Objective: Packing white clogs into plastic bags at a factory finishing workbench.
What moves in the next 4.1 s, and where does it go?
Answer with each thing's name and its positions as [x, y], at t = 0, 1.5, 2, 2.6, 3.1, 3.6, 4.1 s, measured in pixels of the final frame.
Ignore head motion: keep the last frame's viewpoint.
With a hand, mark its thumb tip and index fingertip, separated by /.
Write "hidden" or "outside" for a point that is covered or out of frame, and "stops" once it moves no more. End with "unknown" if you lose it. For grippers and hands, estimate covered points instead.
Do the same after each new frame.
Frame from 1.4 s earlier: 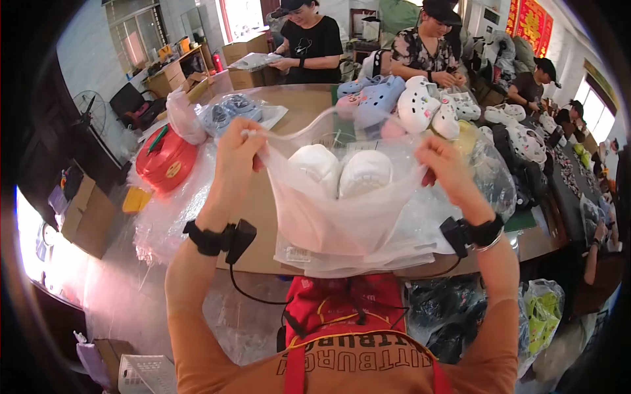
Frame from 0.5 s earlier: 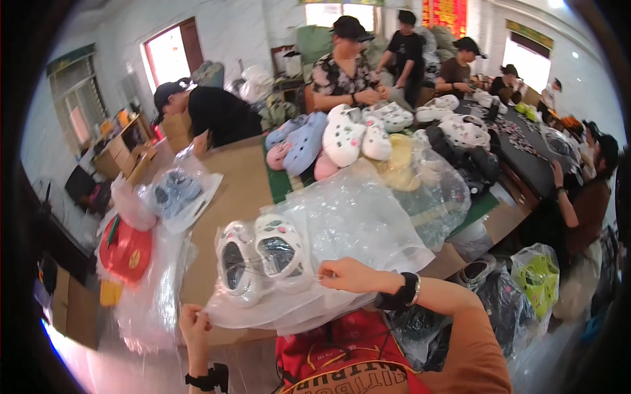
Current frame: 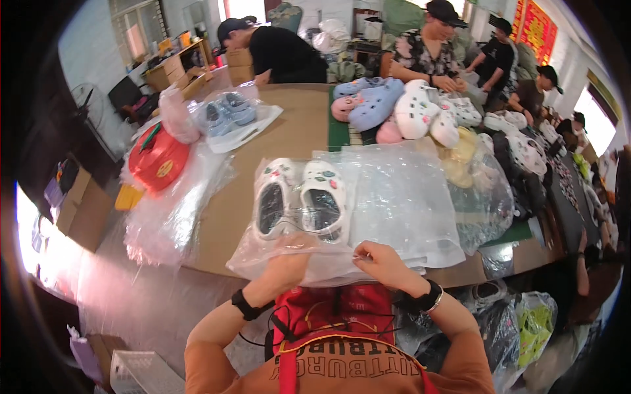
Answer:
bagged pair of white clogs: [299, 212] [324, 205] [332, 210] [332, 219] [348, 223] [345, 209] [317, 202]
left hand: [310, 262]/[317, 252] [315, 280]/[322, 265] [256, 254]/[254, 228] [237, 249]/[244, 240] [274, 251]/[268, 228] [308, 267]/[325, 252] [296, 259]/[312, 244]
right hand: [356, 262]/[358, 254] [367, 269]/[367, 268] [368, 269]/[365, 264] [353, 261]/[352, 254] [345, 277]/[343, 275] [343, 274]/[343, 276] [340, 269]/[339, 282]

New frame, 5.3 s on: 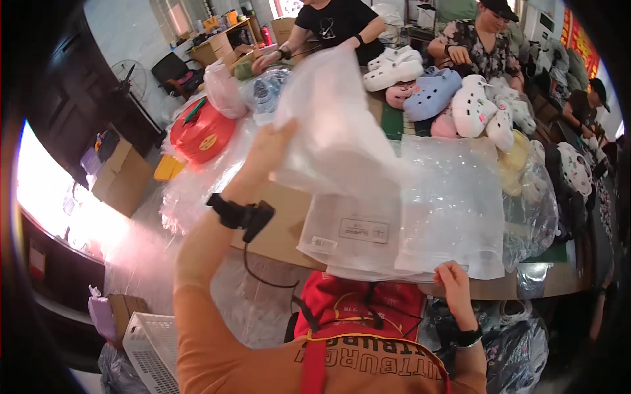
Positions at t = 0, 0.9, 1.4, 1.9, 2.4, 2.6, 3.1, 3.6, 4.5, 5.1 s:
bagged pair of white clogs: [330, 128] [295, 63] [314, 83] stops
pair of white clogs with charms: [482, 111] [482, 111] [482, 111] [482, 111] [482, 111] [482, 111] [482, 111] [482, 111] [483, 114] [480, 76]
frosted plastic bag with handle: [451, 205] [451, 205] [451, 205] [451, 205] [434, 208] [436, 207] [433, 202] stops
left hand: [296, 121]/[302, 131] [258, 47]/[251, 54] [289, 106]/[293, 101] [323, 147]/[327, 127] [376, 161]/[376, 146] [407, 200]/[407, 183] [395, 207]/[396, 187] [355, 215]/[351, 190] [354, 219]/[350, 192] [365, 163]/[368, 156]
right hand: [443, 266]/[437, 273] [427, 280]/[436, 261] [425, 288]/[434, 265] [428, 281]/[437, 259] [444, 269]/[449, 252] [464, 263]/[465, 249] [465, 188]/[460, 179] [470, 130]/[472, 127] [477, 122]/[471, 124] [512, 90]/[491, 87]

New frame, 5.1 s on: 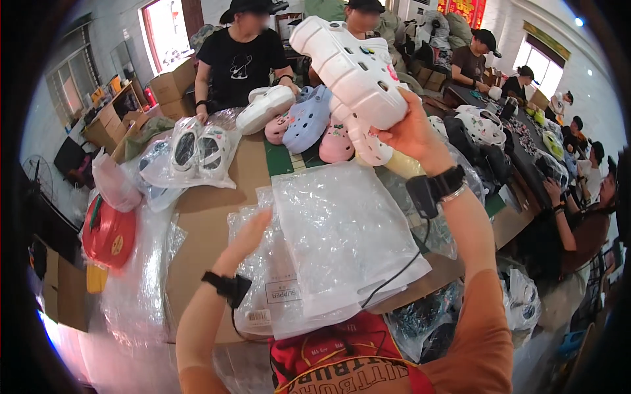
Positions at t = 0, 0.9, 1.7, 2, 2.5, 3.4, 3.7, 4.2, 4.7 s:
pair of white clogs with charms: [357, 89] [326, 215] [327, 216] [326, 223] [331, 225] [250, 233] [232, 253] [237, 252] [231, 255]
frosted plastic bag with handle: [343, 236] [343, 236] [343, 236] [343, 236] [343, 236] [357, 237] [346, 235] [349, 224] [331, 221]
left hand: [266, 220]/[268, 209] [290, 204]/[287, 187] [298, 176]/[300, 177] [290, 205]/[292, 207] [310, 229]/[309, 203] [224, 229]/[223, 225] [212, 258]/[206, 251] [227, 258]/[215, 244] [224, 258]/[214, 252]
right hand: [396, 90]/[371, 96] [407, 256]/[401, 231] [415, 269]/[407, 257] [416, 263]/[415, 254] [422, 268]/[418, 265] [401, 255]/[386, 242] [402, 255]/[380, 237] [408, 247]/[400, 219] [380, 253]/[378, 220]

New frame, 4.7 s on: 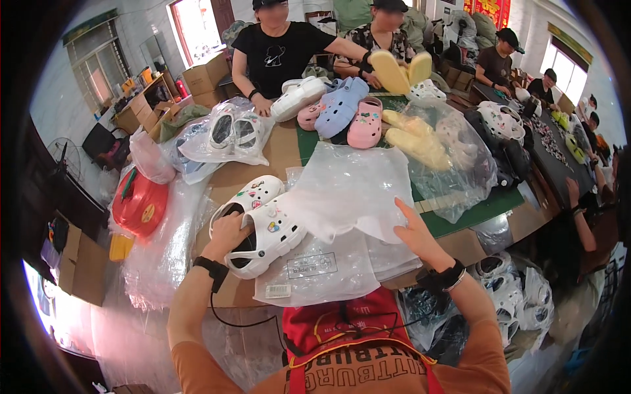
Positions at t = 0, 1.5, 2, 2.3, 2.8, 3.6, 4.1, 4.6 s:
pair of white clogs with charms: [258, 225] [311, 252] [314, 249] [322, 246] [328, 245] [324, 247] [329, 250] [330, 250]
frosted plastic bag with handle: [353, 189] [348, 196] [349, 194] [340, 188] stops
left hand: [252, 228]/[243, 222] [307, 253]/[292, 250] [323, 309]/[319, 274] [349, 298]/[340, 273] [287, 225]/[288, 219] [290, 221]/[285, 220] [285, 233]/[286, 224] [284, 232]/[285, 227]
right hand: [398, 229]/[398, 198] [372, 266]/[359, 238] [371, 274]/[364, 243] [382, 259]/[372, 236] [369, 226]/[369, 220] [352, 237]/[350, 230] [380, 257]/[380, 236] [381, 250]/[383, 243]

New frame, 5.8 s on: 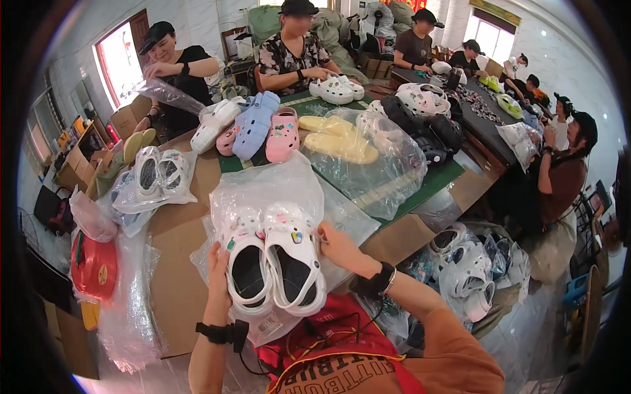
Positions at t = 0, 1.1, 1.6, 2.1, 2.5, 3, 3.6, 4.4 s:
pair of white clogs with charms: [274, 260] [273, 261] [272, 260] [273, 263] [277, 261] [275, 274] [287, 275] [261, 252]
frosted plastic bag with handle: [268, 197] [268, 201] [282, 202] [284, 203] [279, 206] [271, 215] [276, 221] [259, 246]
left hand: [224, 251]/[222, 243] [279, 275]/[260, 264] [272, 267]/[257, 263] [279, 279]/[262, 266] [280, 276]/[271, 270] [278, 280]/[265, 283] [291, 296]/[284, 278] [265, 258]/[240, 242]
right hand: [322, 242]/[320, 231] [324, 256]/[320, 243] [326, 278]/[316, 260] [277, 254]/[263, 243] [250, 264]/[246, 258] [276, 266]/[262, 259] [278, 292]/[265, 291] [322, 272]/[319, 260]

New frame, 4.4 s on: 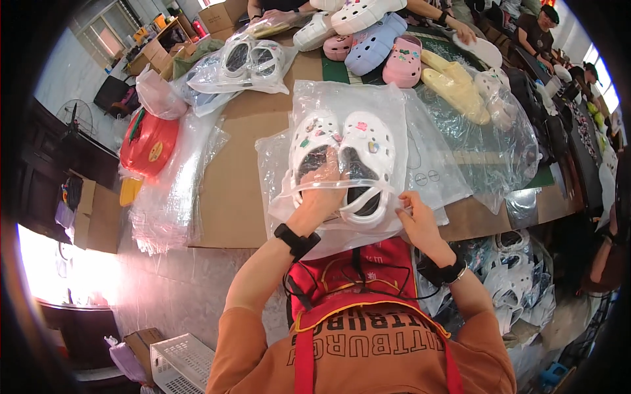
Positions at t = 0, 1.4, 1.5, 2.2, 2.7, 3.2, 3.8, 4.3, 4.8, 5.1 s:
pair of white clogs with charms: [343, 165] [341, 155] [342, 154] [369, 143] [384, 138] [389, 139] [403, 130] stops
frosted plastic bag with handle: [345, 158] [346, 159] [347, 158] [370, 151] [381, 153] [385, 153] [384, 154] [394, 153] stops
white plastic bag: hidden hidden hidden hidden hidden [508, 191] [508, 191] [508, 191] [511, 186] [516, 208]
left hand: [347, 173]/[326, 147] [351, 210]/[360, 182] [348, 212]/[358, 182] [344, 186]/[343, 163] [355, 174]/[360, 156] [373, 207]/[380, 188] [386, 211]/[392, 194] [364, 204]/[374, 191] [379, 197]/[401, 183] [351, 170]/[360, 137]
right hand: [399, 211]/[401, 197] [401, 222]/[399, 195] [401, 222]/[399, 196] [411, 227]/[403, 208] [416, 232]/[409, 210] [423, 234]/[421, 211] [432, 233]/[431, 209] [431, 234]/[428, 213] [476, 198]/[481, 167] [455, 218]/[465, 182]

